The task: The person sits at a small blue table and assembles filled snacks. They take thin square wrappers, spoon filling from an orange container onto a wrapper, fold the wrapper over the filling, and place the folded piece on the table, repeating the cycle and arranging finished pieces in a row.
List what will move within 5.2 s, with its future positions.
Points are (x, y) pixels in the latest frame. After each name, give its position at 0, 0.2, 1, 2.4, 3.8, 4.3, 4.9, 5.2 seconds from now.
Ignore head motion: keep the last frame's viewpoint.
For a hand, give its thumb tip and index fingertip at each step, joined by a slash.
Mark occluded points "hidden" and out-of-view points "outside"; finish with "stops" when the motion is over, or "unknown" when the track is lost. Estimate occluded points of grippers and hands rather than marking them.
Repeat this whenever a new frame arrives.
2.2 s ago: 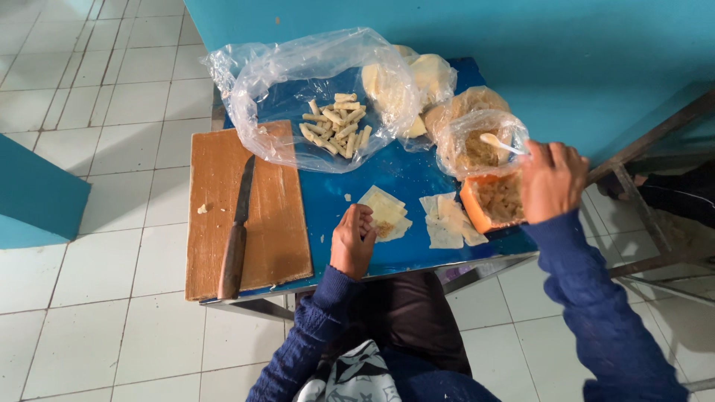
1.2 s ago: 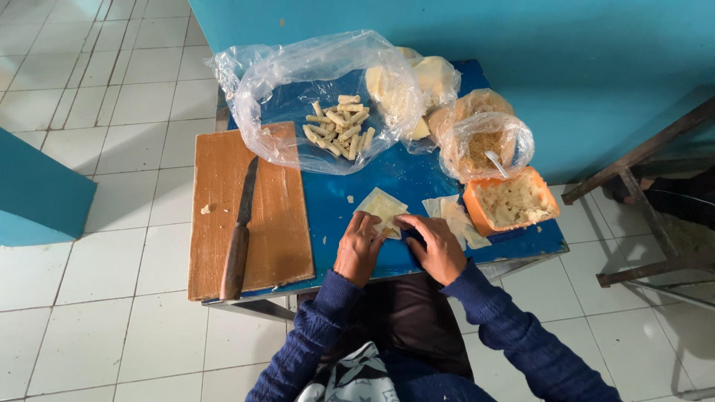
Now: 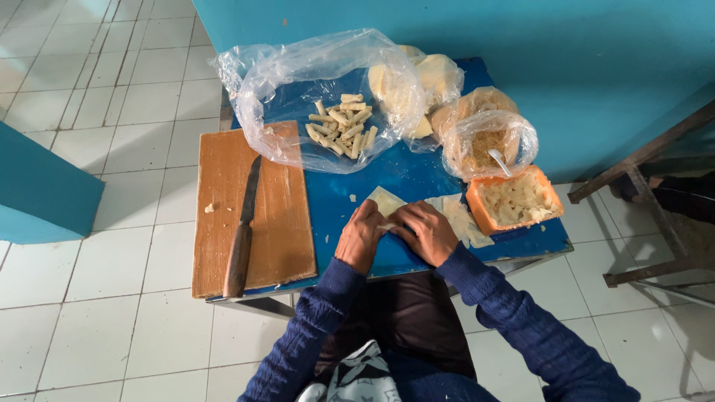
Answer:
white plastic spoon: (500, 163) (500, 163) (500, 163) hidden (499, 151) (403, 205) (414, 199) (520, 135)
thin pastry wrapper: (385, 221) (386, 220) (385, 218) (371, 98) stops
left hand: (384, 231)/(383, 222) (382, 228)/(381, 220) (382, 224)/(380, 215) (405, 273)/(393, 226) (369, 217)/(365, 214) (372, 217)/(365, 202) (378, 218)/(373, 203) (383, 228)/(376, 205)
right hand: (392, 227)/(394, 217) (394, 223)/(394, 216) (394, 217)/(392, 208) (432, 117)/(428, 93) (515, 151)/(511, 149) (417, 203)/(411, 202) (440, 208)/(429, 199) (517, 138)/(522, 138)

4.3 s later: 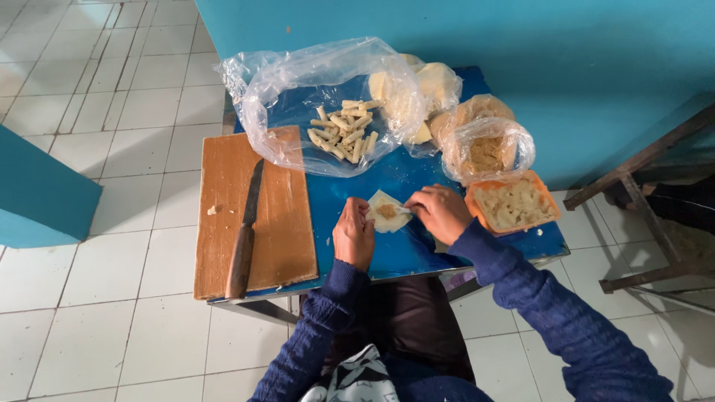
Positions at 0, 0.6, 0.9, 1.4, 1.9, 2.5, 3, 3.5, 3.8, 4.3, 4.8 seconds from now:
white plastic spoon: (402, 210) (413, 204) (516, 142) (512, 166) stops
thin pastry wrapper: (387, 212) (389, 213) (390, 212) (388, 213) (385, 212) (383, 208) (383, 207) (383, 207) (384, 210) (377, 201) (381, 195)
left hand: (371, 221)/(364, 206) (377, 223)/(372, 208) (382, 232)/(375, 210) (386, 234)/(378, 211) (389, 233)/(380, 212) (375, 211)/(376, 206) (380, 217)/(378, 212) (378, 209)/(377, 205) (378, 216)/(377, 206) (371, 217)/(361, 207) (372, 217)/(363, 210)
right hand: (416, 208)/(409, 207) (439, 212)/(427, 203) (514, 145)/(518, 144) (409, 218)/(415, 211) (404, 226)/(392, 213) (394, 207)/(391, 203) (390, 216)/(391, 202) (389, 212)/(391, 201) (390, 209)/(390, 204) (398, 207)/(383, 191) (387, 198)/(373, 171)

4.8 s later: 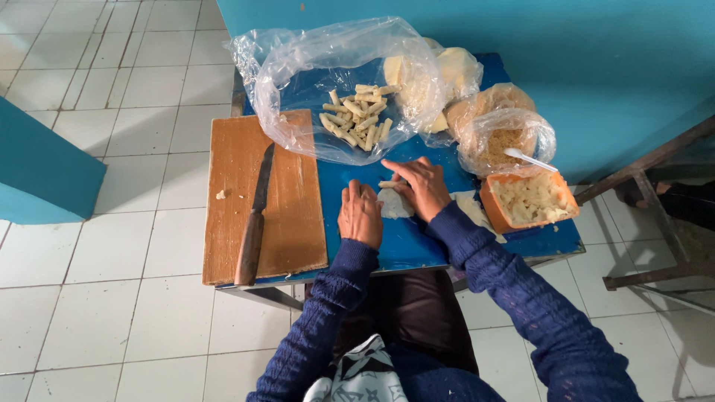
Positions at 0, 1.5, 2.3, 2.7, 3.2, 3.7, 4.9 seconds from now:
white plastic spoon: (528, 159) (498, 148) (507, 155) (409, 219) (414, 221) (540, 139) (520, 160)
thin pastry wrapper: (394, 205) (394, 205) (394, 205) (394, 205) (404, 228) stops
left hand: (380, 206)/(371, 199) (378, 226)/(373, 201) (372, 230)/(364, 197) (375, 233)/(365, 198) (379, 228)/(369, 196) (386, 224)/(377, 197) (400, 246)/(392, 221)
right hand: (396, 187)/(383, 160) (507, 144)/(501, 146) (525, 161)/(519, 155) (426, 217)/(421, 215) (436, 224)/(426, 218) (549, 147)/(551, 152) (409, 229)/(407, 222)

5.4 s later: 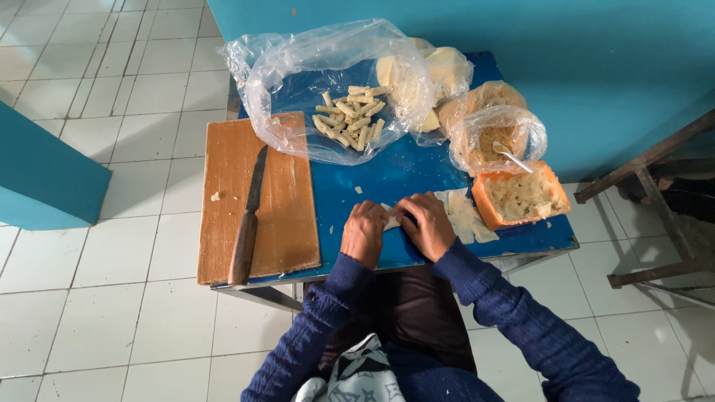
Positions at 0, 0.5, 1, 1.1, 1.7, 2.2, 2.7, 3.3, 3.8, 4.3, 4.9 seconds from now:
thin pastry wrapper: (390, 219) (390, 221) (387, 218) (390, 217) (386, 216) (384, 208) (376, 206) (372, 152) (314, 92) stops
left hand: (383, 217)/(384, 217) (390, 229)/(384, 222) (385, 222)/(384, 219) (384, 220)/(384, 218) (385, 222)/(383, 213) (380, 212)/(379, 202) (363, 221)/(362, 207) (421, 291)/(426, 247) (409, 229)/(388, 188) (403, 255)/(390, 211) (421, 283)/(427, 245)
right hand: (400, 217)/(398, 211) (397, 229)/(396, 217) (396, 221)/(393, 216) (396, 224)/(395, 212) (398, 219)/(397, 208) (407, 219)/(392, 203) (395, 209)/(377, 193) (392, 163)/(377, 153) (432, 99)/(431, 99) (407, 83)/(439, 60) (436, 87)/(435, 69)

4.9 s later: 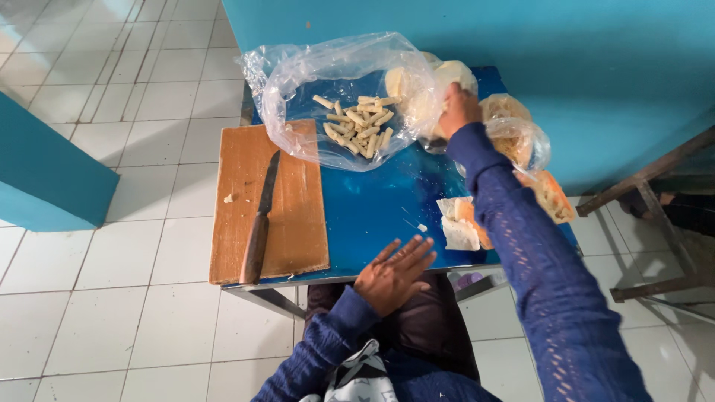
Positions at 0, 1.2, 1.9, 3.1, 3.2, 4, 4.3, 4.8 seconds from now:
stack of pastry wrappers: (442, 106) (371, 225) (368, 247) (370, 237) (371, 237) (366, 244) (366, 246) (365, 239)
thin pastry wrapper: hidden hidden (420, 185) (390, 189) stops
thin pastry wrapper: hidden hidden hidden (382, 237) (383, 238) (388, 203) (391, 201) (394, 199)
left hand: (425, 291)/(432, 253) (356, 230)/(366, 217) (370, 248)/(359, 232) (382, 244)/(368, 229) (382, 245)/(369, 229) (368, 251)/(357, 235) (369, 254)/(356, 237) (372, 247)/(360, 232)
right hand: (442, 99)/(441, 82) (383, 250)/(386, 235) (426, 186)/(421, 184) (393, 248)/(394, 244) (393, 247)/(394, 244) (405, 199)/(405, 196) (400, 223)/(395, 214) (387, 254)/(390, 242)

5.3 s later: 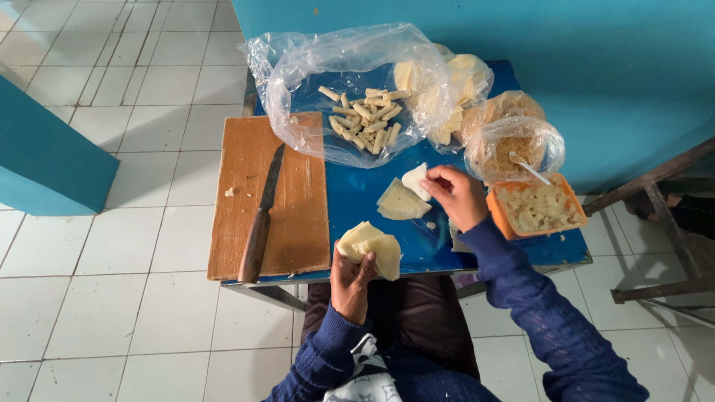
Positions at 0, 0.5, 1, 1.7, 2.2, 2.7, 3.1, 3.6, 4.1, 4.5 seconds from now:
stack of pastry wrappers: (370, 247) (369, 248) (371, 237) (367, 244) (366, 237) (369, 235) (363, 246) (366, 258) (377, 247) (387, 237)
thin pastry wrapper: (417, 181) (396, 207) stops
thin pastry wrapper: hidden hidden hidden (412, 194) (398, 216) stops
thin pastry wrapper: hidden hidden hidden hidden hidden (390, 231) (411, 196) (396, 223) (403, 221) (403, 221)
left hand: (371, 253)/(361, 235) (371, 256)/(361, 237) (370, 243)/(366, 229) (368, 251)/(356, 225) (345, 241)/(350, 216) (350, 239)/(358, 215) (353, 256)/(346, 238) (355, 260)/(359, 250) (354, 250)/(372, 237) (380, 252)/(382, 240)
right hand: (424, 184)/(426, 183) (405, 222)/(400, 215) (390, 262)/(394, 249) (424, 203)/(423, 198) (407, 230)/(404, 220) (406, 237)/(405, 231) (426, 198)/(424, 194) (417, 235)/(405, 226) (396, 266)/(396, 243) (395, 256)/(392, 248)

